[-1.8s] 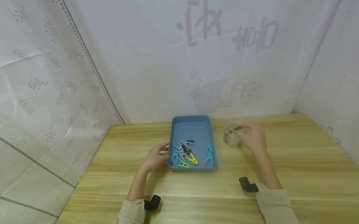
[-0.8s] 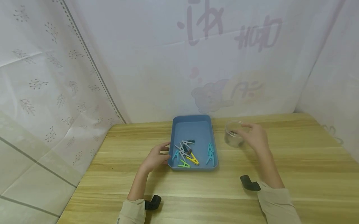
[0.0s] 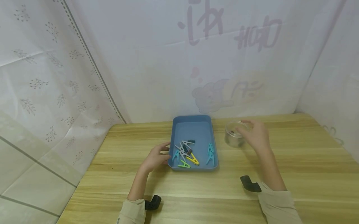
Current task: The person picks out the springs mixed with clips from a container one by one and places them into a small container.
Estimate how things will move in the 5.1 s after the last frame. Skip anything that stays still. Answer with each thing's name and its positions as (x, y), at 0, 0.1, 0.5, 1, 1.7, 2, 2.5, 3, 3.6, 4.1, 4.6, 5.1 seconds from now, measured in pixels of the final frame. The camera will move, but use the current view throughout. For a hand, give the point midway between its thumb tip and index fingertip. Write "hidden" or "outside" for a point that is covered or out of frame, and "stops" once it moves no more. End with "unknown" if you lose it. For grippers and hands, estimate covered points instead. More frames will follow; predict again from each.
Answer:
right hand: (246, 124) (246, 124) (244, 122) (240, 122) (229, 124) (224, 126) (217, 129) (212, 131) (204, 135) (200, 142) (197, 149) (196, 152)

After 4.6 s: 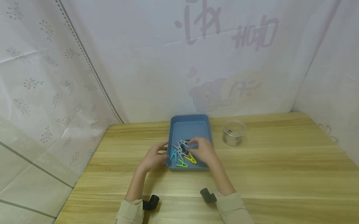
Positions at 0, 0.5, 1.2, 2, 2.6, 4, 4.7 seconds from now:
brown spring: (187, 151) (188, 151) (188, 151) (187, 149) (186, 145) (189, 142) (191, 140)
right hand: (195, 148) (194, 152) (193, 155) (194, 152) (191, 149) (195, 145) (197, 144)

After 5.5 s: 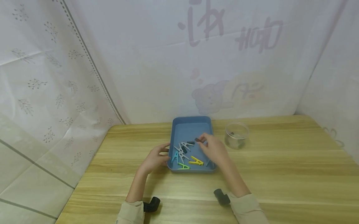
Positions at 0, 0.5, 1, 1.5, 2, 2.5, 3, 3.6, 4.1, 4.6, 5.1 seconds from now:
brown spring: (198, 140) (201, 138) (205, 137) (207, 136) (211, 135) (213, 134) (216, 132) (218, 131) (222, 130) (226, 129) (230, 128)
right hand: (205, 143) (209, 141) (212, 140) (215, 139) (219, 136) (221, 135) (223, 134) (226, 133) (229, 132) (232, 131) (236, 129)

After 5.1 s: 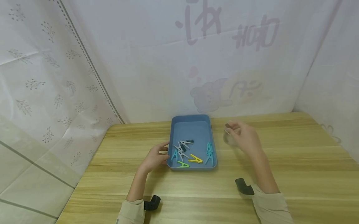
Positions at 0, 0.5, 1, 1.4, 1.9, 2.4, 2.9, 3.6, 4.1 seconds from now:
brown spring: (228, 126) (234, 125) (235, 125) (235, 126) (236, 126) (236, 127) (236, 127) hidden hidden
right hand: (234, 127) (241, 128) (242, 128) (243, 128) (244, 129) (244, 129) (244, 129) (244, 128) (244, 127)

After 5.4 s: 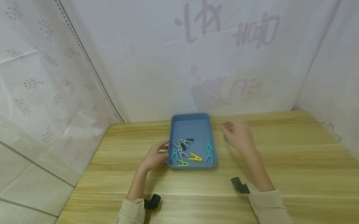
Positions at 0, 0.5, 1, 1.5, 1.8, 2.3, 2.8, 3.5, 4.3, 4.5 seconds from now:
right hand: (230, 126) (224, 128) (216, 129) (210, 132) (205, 134) (200, 135) (198, 137) stops

